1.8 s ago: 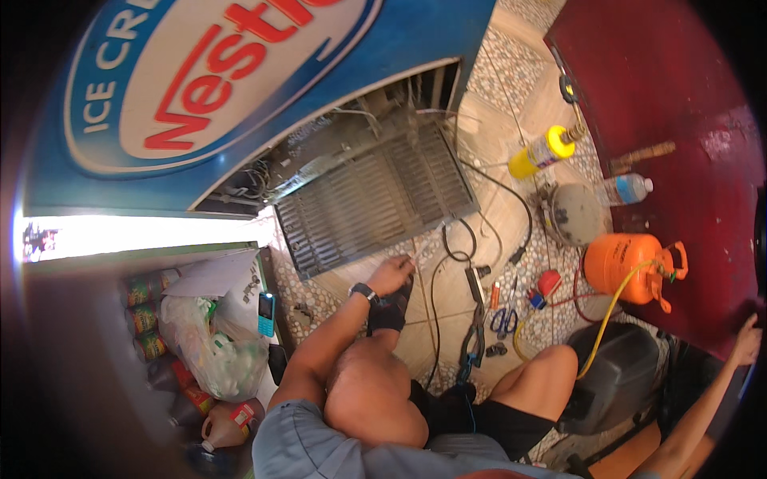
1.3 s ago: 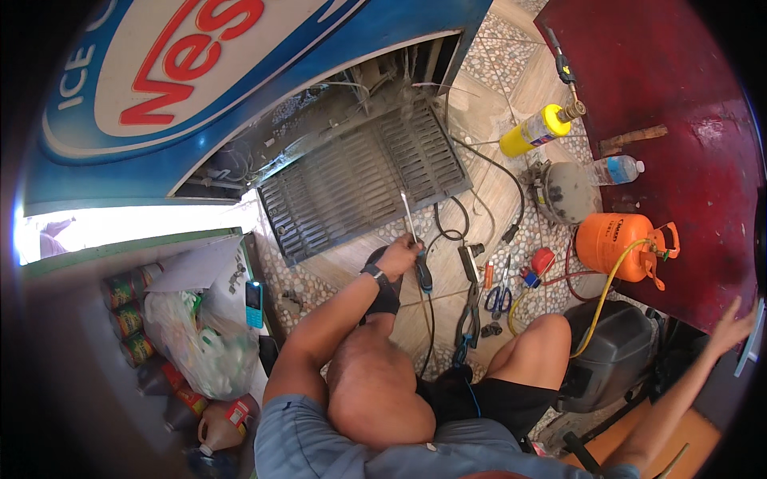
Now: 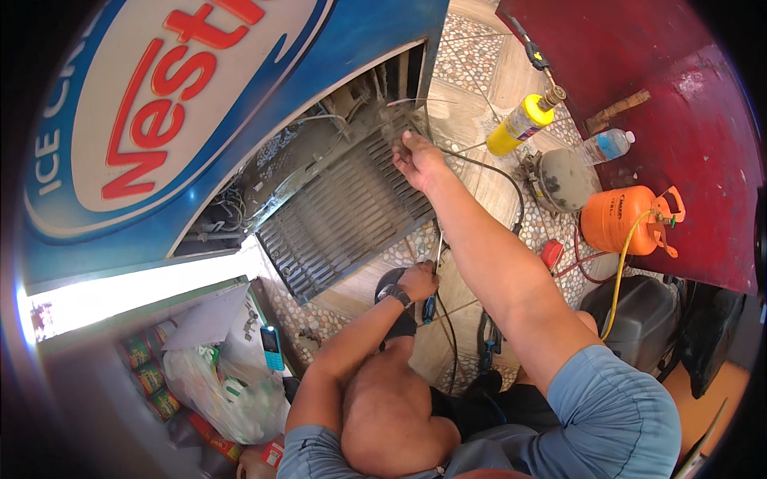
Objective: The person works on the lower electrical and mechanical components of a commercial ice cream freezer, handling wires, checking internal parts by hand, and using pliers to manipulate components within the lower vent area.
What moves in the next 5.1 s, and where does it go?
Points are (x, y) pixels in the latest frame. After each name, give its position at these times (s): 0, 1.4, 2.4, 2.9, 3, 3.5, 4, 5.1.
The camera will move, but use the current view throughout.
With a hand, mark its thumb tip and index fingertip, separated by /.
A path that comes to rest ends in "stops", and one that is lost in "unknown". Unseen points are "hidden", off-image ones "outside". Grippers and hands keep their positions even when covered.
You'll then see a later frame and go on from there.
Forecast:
left hand: (437, 276)/(429, 269) (387, 124)/(381, 123) (370, 139)/(365, 135) (369, 130)/(360, 120) (374, 129)/(364, 120) (372, 128)/(365, 116) (369, 149)/(337, 149) (381, 135)/(378, 134)
right hand: (401, 132)/(399, 133) (478, 285)/(476, 272) (484, 307)/(482, 289) (468, 301)/(466, 282) (470, 300)/(468, 281) (475, 295)/(472, 276) (463, 301)/(460, 283) (466, 301)/(464, 283)

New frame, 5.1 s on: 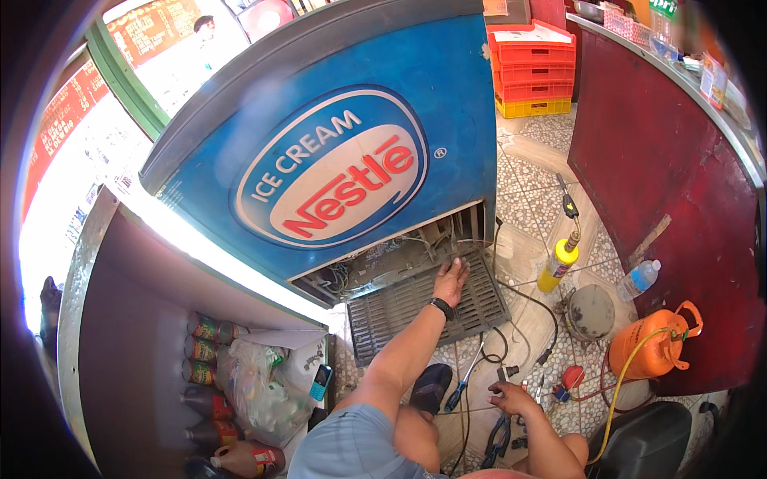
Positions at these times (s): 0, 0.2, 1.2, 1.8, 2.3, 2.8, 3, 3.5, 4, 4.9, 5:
right hand: (488, 400)/(492, 388) (488, 398)/(490, 389) (483, 402)/(486, 392) (484, 403)/(486, 392) (477, 401)/(480, 391) (471, 403)/(475, 392) (477, 404)/(481, 394) (482, 403)/(485, 392) stops

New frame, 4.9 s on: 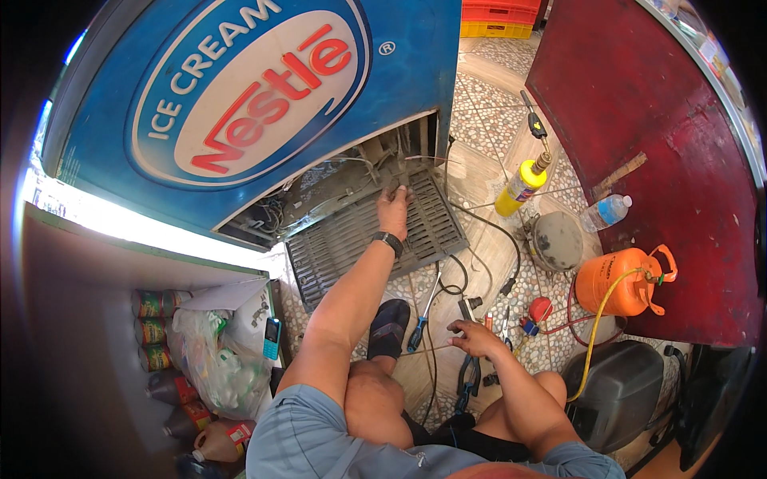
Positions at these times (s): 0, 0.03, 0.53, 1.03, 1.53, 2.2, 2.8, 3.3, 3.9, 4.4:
left hand: (403, 184)/(399, 181) (403, 184)/(399, 182) (403, 186)/(402, 191) (396, 200)/(388, 199) (414, 186)/(397, 181) (410, 192)/(388, 180) (402, 194)/(379, 184) (409, 189)/(386, 183) (409, 189)/(390, 189) (411, 193)/(395, 192)

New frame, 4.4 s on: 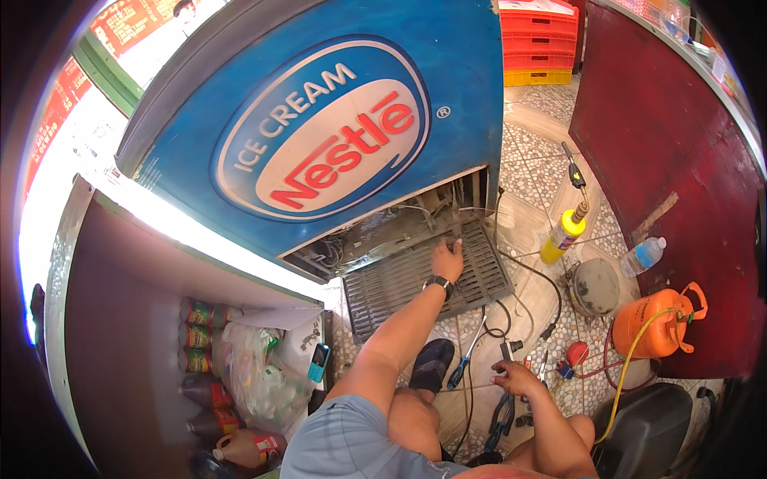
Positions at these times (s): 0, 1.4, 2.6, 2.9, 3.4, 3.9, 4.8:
left hand: (461, 239)/(446, 238) (451, 235)/(438, 226) (447, 240)/(443, 235) (450, 235)/(444, 232) (459, 239)/(451, 235) (456, 236)/(450, 234) (452, 223)/(445, 220)
right hand: (491, 379)/(495, 367) (487, 381)/(490, 368) (505, 395)/(510, 380) (503, 395)/(508, 380) (500, 391)/(505, 376) (498, 388)/(501, 374) (495, 386)/(497, 372)

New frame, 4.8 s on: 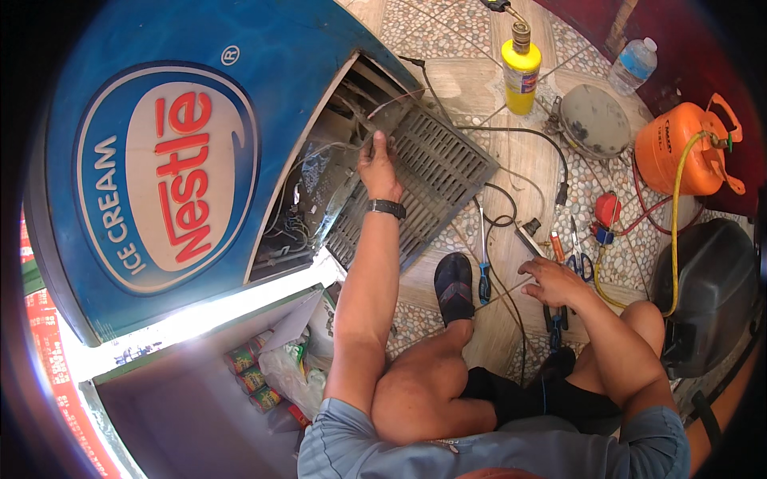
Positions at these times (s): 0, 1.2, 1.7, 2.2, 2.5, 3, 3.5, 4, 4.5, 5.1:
left hand: (380, 136)/(375, 135) (371, 151)/(370, 149) (381, 144)/(375, 147) (351, 116)/(351, 121) (355, 115)/(353, 115) (363, 125)/(357, 115) (365, 131)/(356, 124) (365, 135)/(357, 133) (386, 139)/(378, 134) (384, 152)/(380, 143)

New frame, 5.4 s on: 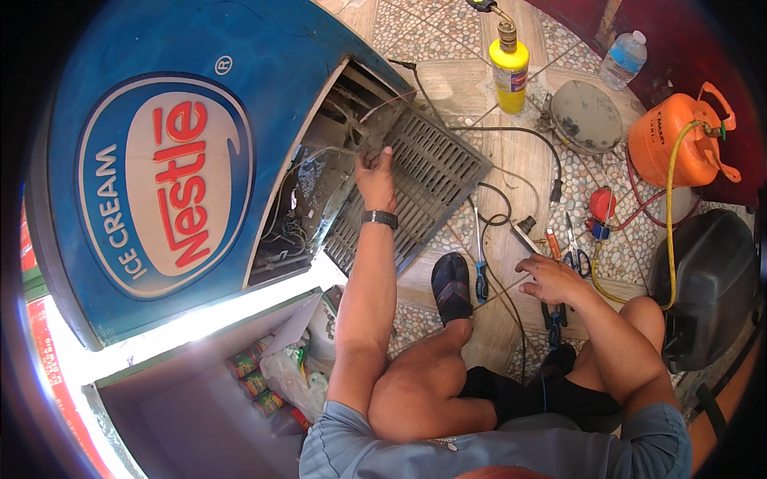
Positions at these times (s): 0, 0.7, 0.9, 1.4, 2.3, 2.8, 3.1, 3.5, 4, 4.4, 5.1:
right hand: (523, 289)/(520, 268) (528, 288)/(528, 267) (528, 287)/(527, 266) (527, 289)/(525, 267) (524, 289)/(522, 267) (520, 287)/(517, 266) (515, 286)/(513, 267) (551, 266)/(548, 245) (733, 266)/(741, 256) stops

